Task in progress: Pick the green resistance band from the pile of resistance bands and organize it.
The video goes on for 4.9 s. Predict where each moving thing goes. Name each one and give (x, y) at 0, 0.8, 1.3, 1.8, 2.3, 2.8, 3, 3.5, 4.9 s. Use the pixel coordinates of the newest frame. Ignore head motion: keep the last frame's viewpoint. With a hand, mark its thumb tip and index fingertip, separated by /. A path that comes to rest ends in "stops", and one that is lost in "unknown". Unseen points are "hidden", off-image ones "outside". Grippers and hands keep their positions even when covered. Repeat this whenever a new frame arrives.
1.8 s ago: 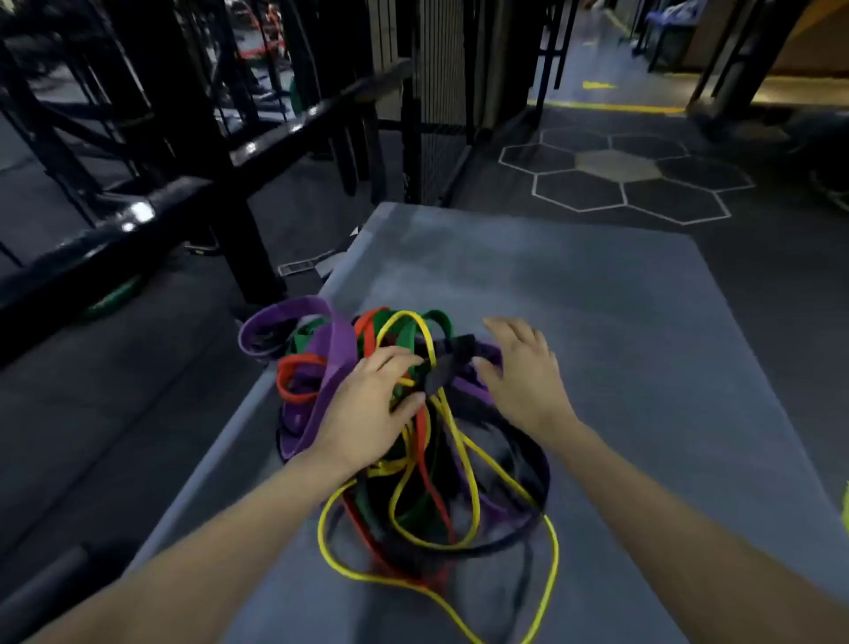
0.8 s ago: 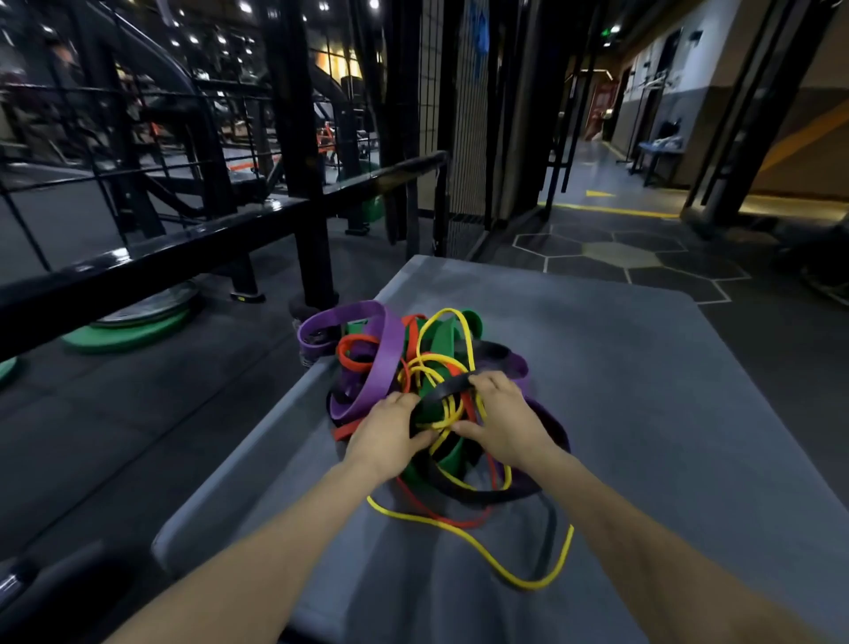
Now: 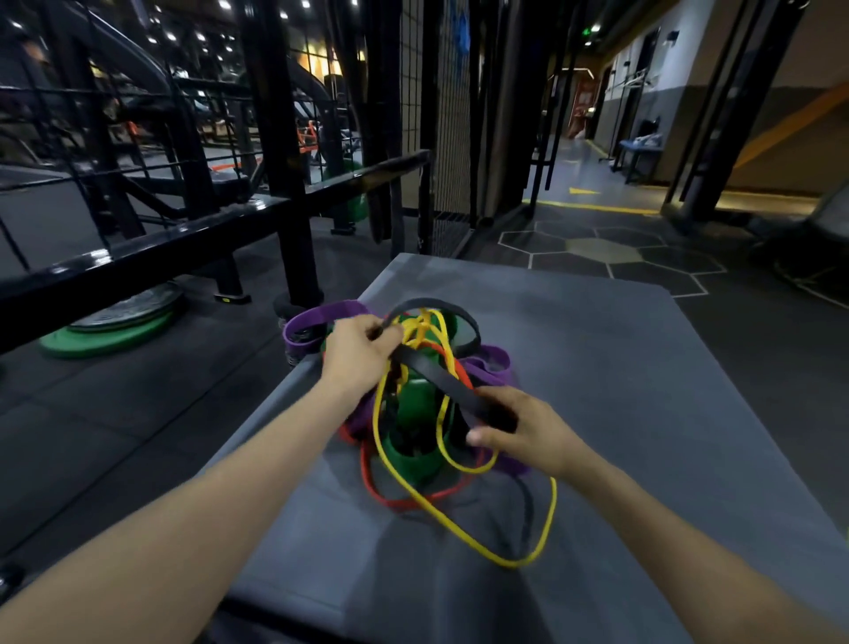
green resistance band: (418, 401) (418, 401) (418, 401) (418, 401) (418, 401) (418, 401) (418, 401) (418, 401) (426, 375)
tangled pile of multicolored resistance bands: (414, 405) (395, 428) (408, 431) (405, 431) (397, 428) (384, 426) (381, 422) (353, 425) (343, 419)
left hand: (398, 324)/(388, 348) (380, 430)/(377, 366) (462, 446)/(461, 375) (435, 419)/(427, 394) (380, 369)/(359, 378) (367, 372)/(346, 390) (373, 373)/(366, 385) (370, 352)/(355, 335) (307, 351)/(289, 340)
right hand: (458, 432)/(464, 401) (465, 408)/(469, 394) (499, 412)/(498, 402) (516, 428)/(539, 425) (542, 424)/(544, 429) (489, 451)/(488, 447) (497, 431)/(485, 413) (368, 323)/(369, 335) (483, 337)/(505, 342)

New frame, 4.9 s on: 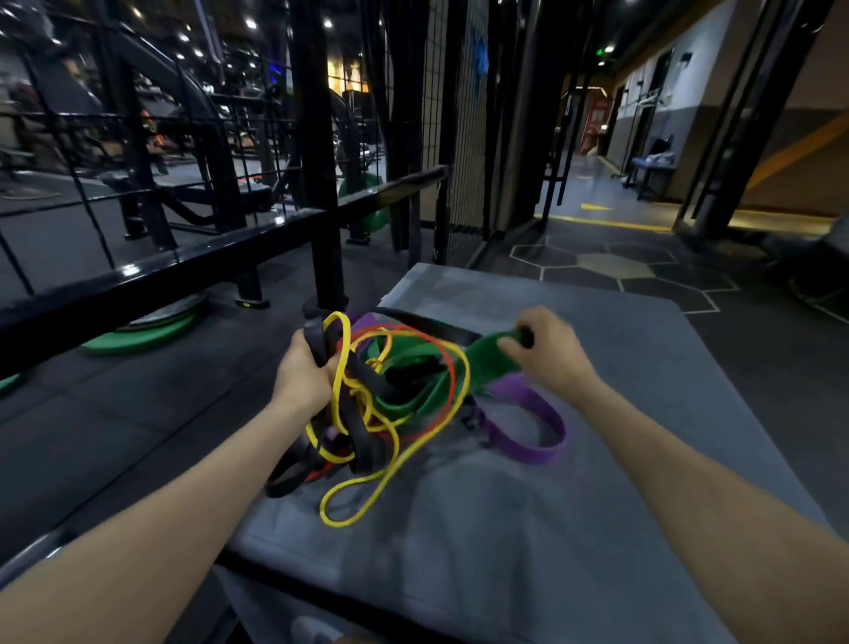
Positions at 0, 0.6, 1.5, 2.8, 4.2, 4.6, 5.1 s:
green resistance band: (451, 372) (528, 324) (595, 312) (562, 422) (517, 295) (514, 291) (563, 355)
tangled pile of multicolored resistance bands: (371, 412) (396, 419) (424, 422) (421, 438) (422, 435) (411, 424) (437, 439)
left hand: (341, 348)/(325, 338) (363, 410)/(358, 354) (458, 354)/(483, 334) (477, 385)/(480, 369) (470, 350)/(439, 323) (399, 327)/(401, 314) (470, 371)/(466, 334)
right hand: (502, 340)/(523, 345) (588, 266)/(597, 272) (710, 265)/(725, 273) (638, 396)/(635, 375) (529, 270)/(526, 265) (560, 253)/(558, 249) (607, 350)/(602, 338)

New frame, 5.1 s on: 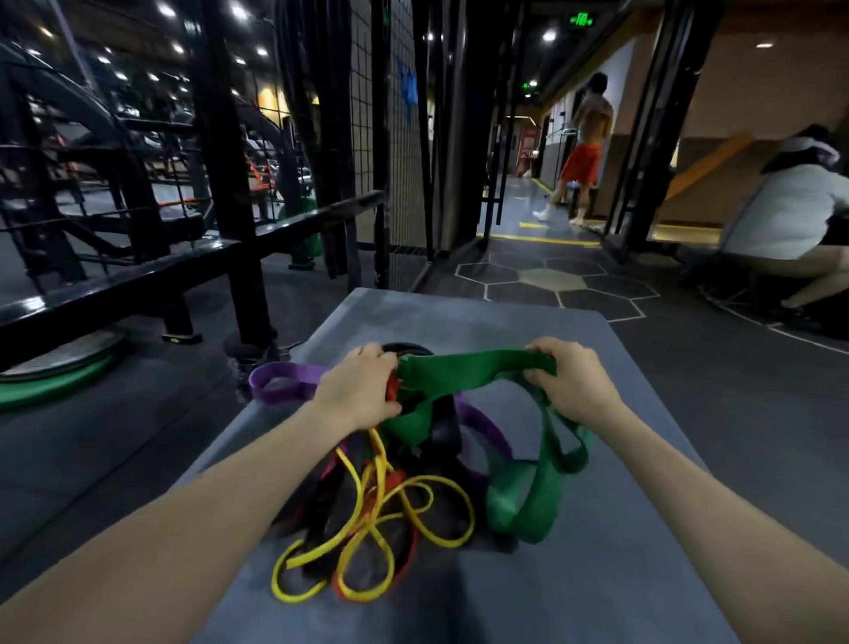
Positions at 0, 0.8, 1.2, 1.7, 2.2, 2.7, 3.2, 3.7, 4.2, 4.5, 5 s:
green resistance band: (484, 378) (522, 444) (412, 383) (452, 363) (482, 333) (543, 439) (592, 450) (569, 466) (470, 434) (486, 444) (567, 441)
tangled pile of multicolored resistance bands: (365, 478) (351, 493) (339, 477) (337, 461) (341, 465) (357, 480) (362, 482) (370, 488) (335, 490) (335, 497) (359, 502)
left hand: (396, 402)/(392, 363) (391, 409)/(393, 379) (391, 374)/(378, 326) (376, 305)/(366, 316) (287, 279)/(283, 313) (372, 382)/(333, 353) (497, 487)/(482, 428) (444, 409)/(429, 400) (276, 454)/(277, 448) (351, 394)/(349, 360) (541, 406)/(525, 384)
right hand: (527, 370)/(522, 358) (447, 440)/(441, 386) (425, 377)/(425, 348) (455, 322)/(448, 296) (533, 296)/(529, 289) (559, 359)/(560, 357) (645, 366)/(656, 365) (584, 393)/(603, 402) (483, 383)/(500, 384) (502, 385)/(516, 383) (584, 343)/(595, 333)

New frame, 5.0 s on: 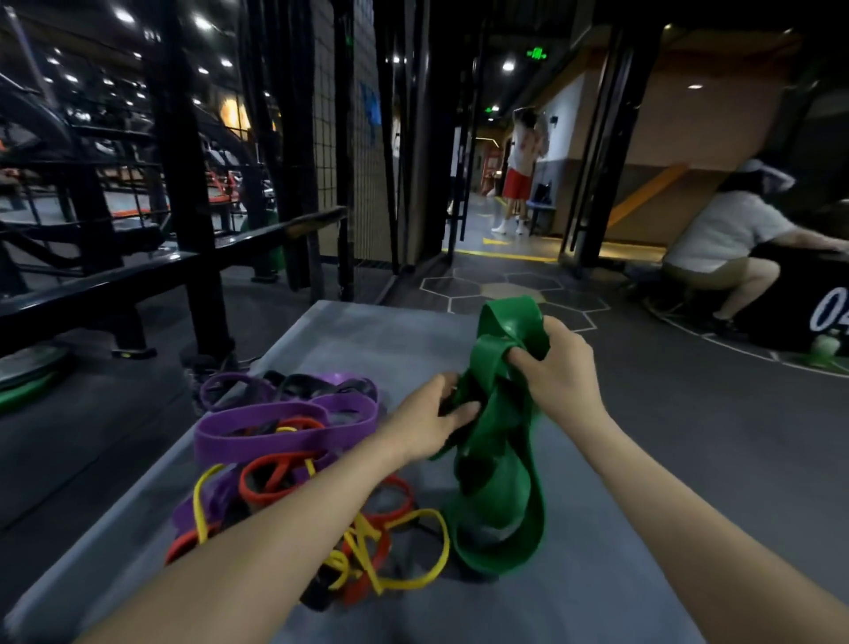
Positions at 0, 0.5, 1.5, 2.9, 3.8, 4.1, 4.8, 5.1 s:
green resistance band: (497, 432) (471, 439) (501, 451) (511, 454) (534, 454) (533, 458) (507, 438) (468, 424)
left hand: (476, 402)/(465, 384) (419, 344)/(424, 360) (413, 345)/(411, 373) (417, 368)/(405, 356) (518, 389)/(510, 378) (487, 327)/(499, 340) (518, 235)/(508, 266) (447, 297)/(438, 263)
right hand: (509, 345)/(517, 336) (514, 381)/(550, 329) (519, 398)/(512, 401) (564, 411)/(564, 411) (619, 366)/(606, 326) (582, 374)/(582, 395) (484, 334)/(480, 331) (473, 291)/(469, 290)

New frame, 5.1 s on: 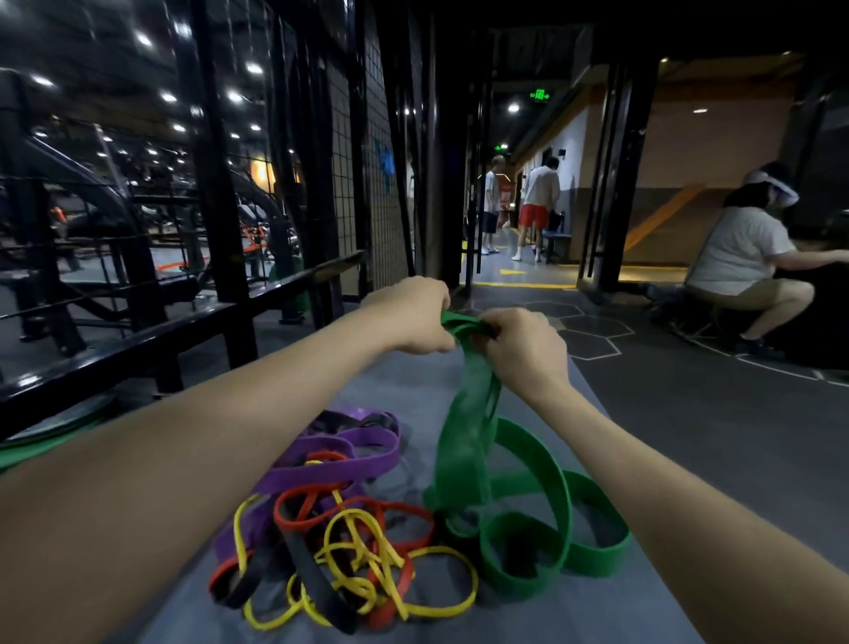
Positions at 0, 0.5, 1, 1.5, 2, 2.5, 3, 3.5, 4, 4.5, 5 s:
green resistance band: (478, 451) (448, 416) (416, 406) (384, 445) (356, 402) (425, 394) (497, 467) (462, 438) (476, 412) (497, 415) (506, 406)
left hand: (451, 336)/(443, 305) (388, 254)/(393, 246) (294, 166)/(306, 164) (269, 218)/(283, 210) (203, 232)/(202, 219) (211, 442)/(205, 405) (425, 404)/(417, 402) (407, 302)/(411, 291) (407, 274)/(413, 261) (416, 278)/(419, 268) (396, 265)/(398, 260)
right hand: (476, 329)/(472, 327) (400, 331)/(411, 306) (375, 325)/(359, 314) (320, 405)/(345, 349) (361, 436)/(362, 424) (432, 378)/(437, 380) (433, 398)/(441, 392) (449, 407)/(432, 372) (484, 412)/(478, 391) (520, 397)/(497, 393) (521, 409)/(513, 388)

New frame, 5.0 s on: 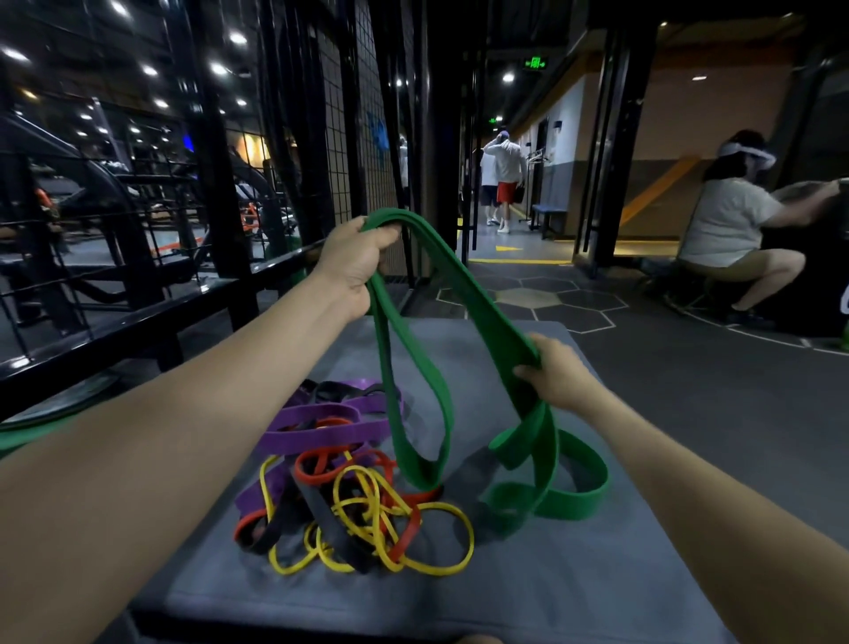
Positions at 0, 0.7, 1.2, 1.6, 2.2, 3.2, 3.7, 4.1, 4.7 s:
green resistance band: (504, 365) (516, 278) (432, 368) (438, 384) (432, 390) (424, 407) (513, 352) (526, 376) (523, 294)
left hand: (398, 233)/(400, 227) (385, 223)/(385, 236) (400, 220)/(400, 222) (404, 222)/(404, 227) (382, 233)/(381, 233) (374, 264)/(376, 262) (397, 279)/(400, 295) (561, 303)/(534, 256) (565, 97)/(559, 93)
right hand: (517, 369)/(510, 350) (555, 265)/(542, 245) (486, 368)/(499, 342) (419, 423)/(424, 382) (413, 404)/(422, 386) (407, 420)/(437, 405) (536, 285)/(528, 285) (541, 248)/(540, 261) (589, 244)/(573, 230)

